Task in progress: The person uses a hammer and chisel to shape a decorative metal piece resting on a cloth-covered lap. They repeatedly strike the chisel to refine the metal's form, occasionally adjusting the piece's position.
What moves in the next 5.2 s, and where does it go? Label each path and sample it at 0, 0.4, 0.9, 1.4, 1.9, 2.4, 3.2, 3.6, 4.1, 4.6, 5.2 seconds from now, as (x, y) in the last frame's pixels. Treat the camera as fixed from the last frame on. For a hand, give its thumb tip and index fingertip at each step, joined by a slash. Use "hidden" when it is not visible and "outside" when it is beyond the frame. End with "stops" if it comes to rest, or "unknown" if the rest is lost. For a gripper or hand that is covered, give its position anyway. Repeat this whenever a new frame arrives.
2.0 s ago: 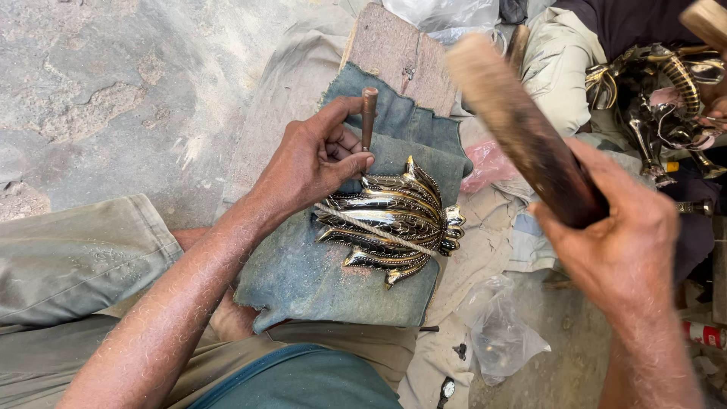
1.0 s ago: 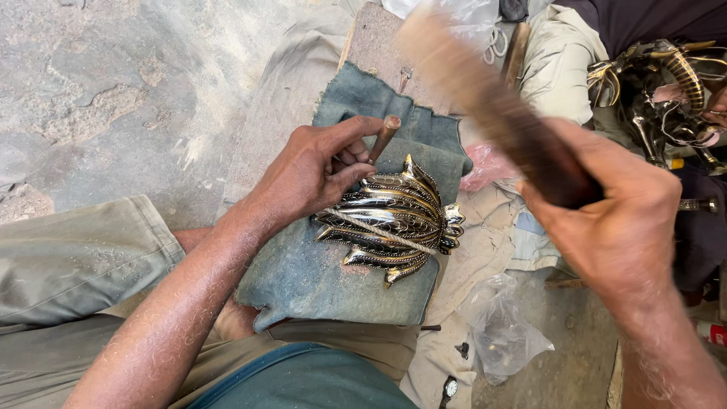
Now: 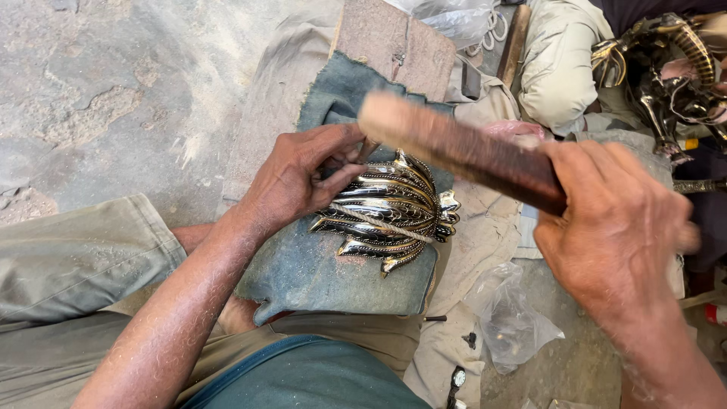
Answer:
small metal chisel: (365, 152) (370, 151) (363, 156) (249, 117) (408, 173) (465, 206) (465, 221) (464, 223) (463, 224) (463, 219) (456, 215)
wooden mallet stick: (471, 153) (585, 100) (571, 130) (557, 292) (539, 319) (550, 272) (548, 283) (520, 270) (507, 258) (511, 249) (504, 249)
left hand: (367, 171)/(379, 128) (365, 173)/(373, 142) (361, 176)/(368, 145) (274, 151)/(253, 117) (398, 198)/(416, 169) (435, 217)/(466, 195) (438, 227)/(475, 208) (437, 221)/(475, 210) (437, 227)/(480, 213) (441, 221)/(475, 206) (423, 216)/(469, 202)
right hand: (552, 192)/(553, 161) (540, 185)/(558, 155) (538, 186)/(560, 162) (442, 276)/(479, 268) (427, 288)/(462, 284) (476, 299)/(512, 274) (483, 284)/(509, 275) (466, 280)/(483, 276) (465, 279)/(478, 274) (474, 276)/(490, 271) (478, 275)/(491, 270)

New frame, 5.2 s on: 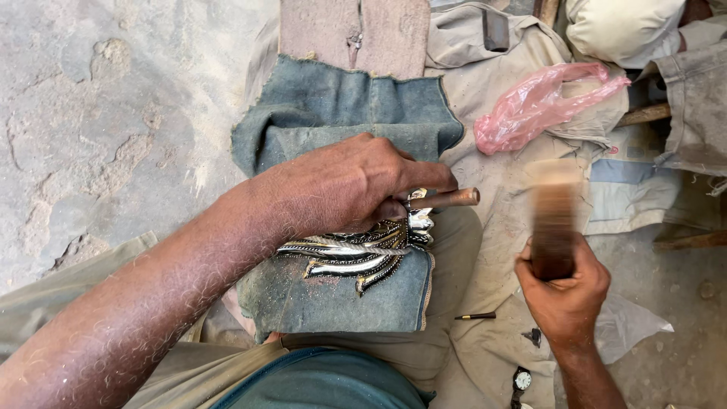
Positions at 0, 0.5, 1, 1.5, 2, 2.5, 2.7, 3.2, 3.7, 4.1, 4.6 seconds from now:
small metal chisel: (440, 200) (432, 198) (429, 200) (421, 195) (418, 191) (404, 191) (403, 193) (402, 189) (401, 185) (389, 186) (382, 186)
wooden mallet stick: (553, 222) (620, 211) (543, 215) (636, 205) (529, 206) (606, 197) (607, 194) (531, 200) (543, 192) (525, 195) (626, 175)
left hand: (401, 207)/(453, 182) (400, 213)/(448, 182) (394, 211)/(442, 183) (392, 210)/(428, 179) (386, 205)/(422, 176) (379, 207)/(415, 175) (379, 207)/(414, 177) (375, 209)/(401, 177) (372, 207)/(404, 172) (366, 207)/(397, 174) (360, 203)/(393, 172)
right hand: (521, 257)/(536, 250) (529, 248)/(544, 236) (536, 242)/(552, 232) (539, 242)/(554, 233) (539, 238)/(554, 229) (534, 233)/(552, 221) (533, 230)/(548, 224) (537, 232)/(549, 215) (536, 233)/(551, 219) (532, 231)/(553, 214) (533, 223)/(555, 209)

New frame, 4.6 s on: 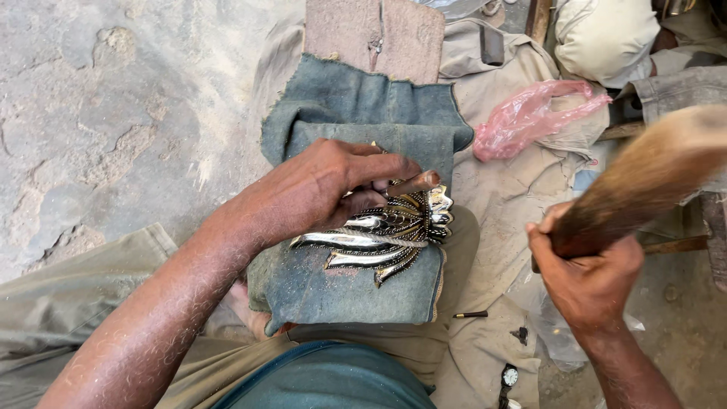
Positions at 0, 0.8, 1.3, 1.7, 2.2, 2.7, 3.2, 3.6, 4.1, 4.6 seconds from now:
small metal chisel: (409, 185) (401, 181) (397, 182) (394, 181) (390, 184) (385, 179) (387, 175) (382, 175) (373, 175) (372, 177)
wooden mallet stick: (625, 187) (599, 182) (619, 161) (627, 161) (499, 187) (574, 153) (525, 162) (561, 138) (489, 164) (587, 130)
left hand: (386, 201)/(421, 172) (383, 203)/(417, 165) (377, 204)/(408, 168) (374, 206)/(407, 168) (375, 207)/(402, 167) (371, 201)/(397, 159) (364, 202)/(391, 157) (358, 203)/(385, 161) stops
right hand: (538, 228)/(559, 216) (537, 219)/(554, 210) (527, 226)/(541, 203) (536, 219)/(557, 197) (534, 216)/(551, 195) (526, 211)/(539, 193) (526, 208)/(533, 192) (517, 207)/(529, 182) (522, 204)/(541, 179) (524, 203)/(543, 184)

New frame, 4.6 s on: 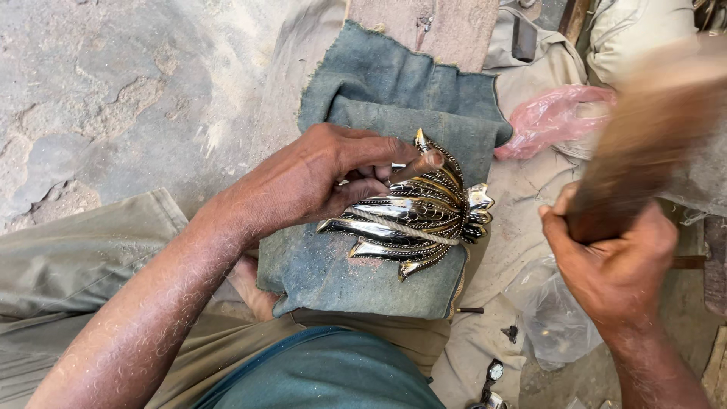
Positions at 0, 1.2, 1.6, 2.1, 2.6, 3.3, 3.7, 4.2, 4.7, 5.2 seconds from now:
small metal chisel: (412, 169) (402, 174) (406, 172) (402, 176) (398, 177) (393, 171) (393, 171) (394, 174) (384, 176) (295, 118)
wooden mallet stick: (636, 148) (522, 179) (512, 179) (612, 160) (506, 191) (524, 175) (506, 176) (598, 150) (628, 211) (610, 352)
left hand: (391, 194)/(431, 156) (378, 197)/(415, 160) (378, 199)/(414, 157) (377, 201)/(412, 163) (375, 203)/(412, 163) (364, 198)/(403, 156) (361, 194)/(401, 159) (362, 194)/(402, 161) (335, 203)/(375, 176) (308, 159)/(298, 133)
right hand: (557, 212)/(581, 196) (533, 222)/(555, 202) (538, 224)/(559, 205) (539, 223)/(565, 198) (542, 220)/(560, 195) (525, 221)/(546, 194) (524, 221)/(547, 189) (535, 220)/(555, 193) (532, 208)/(549, 206) (463, 293)/(505, 298)

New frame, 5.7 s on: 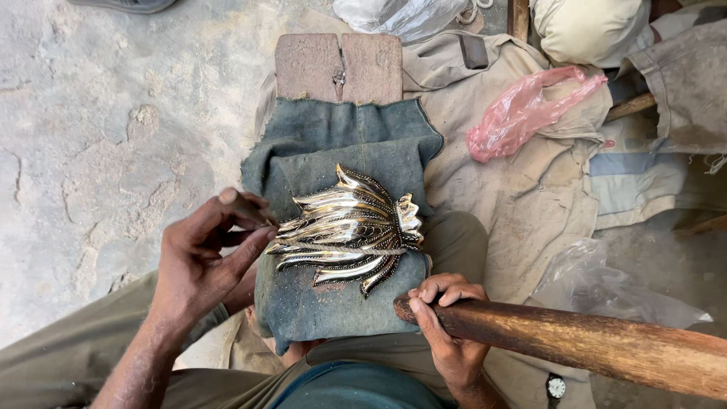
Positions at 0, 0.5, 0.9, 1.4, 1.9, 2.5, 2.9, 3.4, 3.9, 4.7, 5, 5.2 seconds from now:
small metal chisel: (250, 211) (411, 177) (428, 187) (426, 183) (430, 180) (427, 194) (424, 202) (428, 178) stops
wooden mallet stick: (568, 339) (566, 304) (482, 281) (564, 211) (596, 226) (532, 209) (493, 236) (485, 270) (544, 204) (526, 210) (516, 210) (519, 205)
left hand: (268, 232)/(262, 212) (399, 206)/(415, 177) (409, 214)/(433, 182) (411, 206)/(432, 170) (407, 208)/(430, 169) (402, 209)/(440, 176) (392, 216)/(430, 191) (406, 202)/(428, 172) (406, 205)/(434, 166) (393, 202)/(429, 166) (396, 200)/(436, 167) (390, 199)/(430, 166)
right hand: (416, 304)/(444, 296) (443, 301)/(469, 284) (456, 302)/(461, 283) (498, 273)/(515, 246) (546, 234)/(579, 212) (512, 260)/(526, 240) (503, 290)/(512, 271) (454, 303)/(470, 281) (492, 254)/(504, 234) (488, 254)/(499, 235) (487, 260)/(492, 244) (486, 256)/(493, 240)

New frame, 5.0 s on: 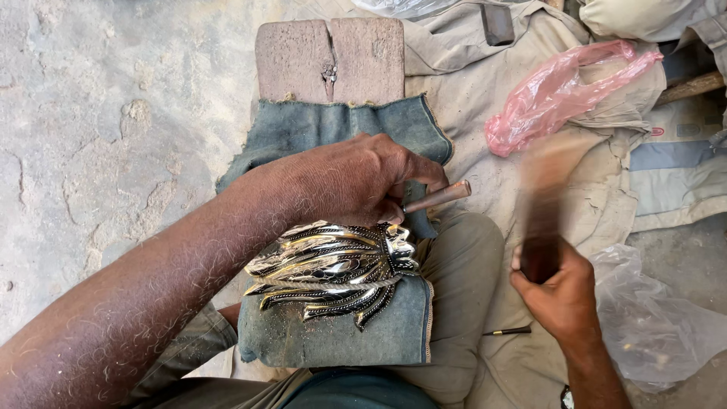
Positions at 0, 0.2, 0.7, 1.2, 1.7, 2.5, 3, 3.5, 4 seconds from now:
small metal chisel: (434, 199) (433, 198) (432, 192) (435, 189) (432, 189) (426, 187) (417, 187) (413, 183) (411, 182)
wooden mallet stick: (546, 214) (550, 209) (538, 205) (617, 197) (550, 193) (552, 196) (632, 175) (632, 166) (580, 178)
left hand: (398, 223)/(446, 182) (392, 220)/(438, 180) (393, 215)/(440, 170) (393, 213)/(448, 169) (386, 210)/(445, 166) (389, 211)/(442, 161) (376, 206)/(425, 165) (378, 207)/(424, 161) (368, 203)/(413, 166)
right hand: (510, 269)/(516, 252) (509, 265)/(517, 249) (520, 261)/(530, 244) (526, 252)/(540, 238) (544, 247)/(555, 236) (561, 239)/(568, 230) (560, 239)/(580, 220) (566, 238)/(582, 225) (573, 235)/(591, 222)

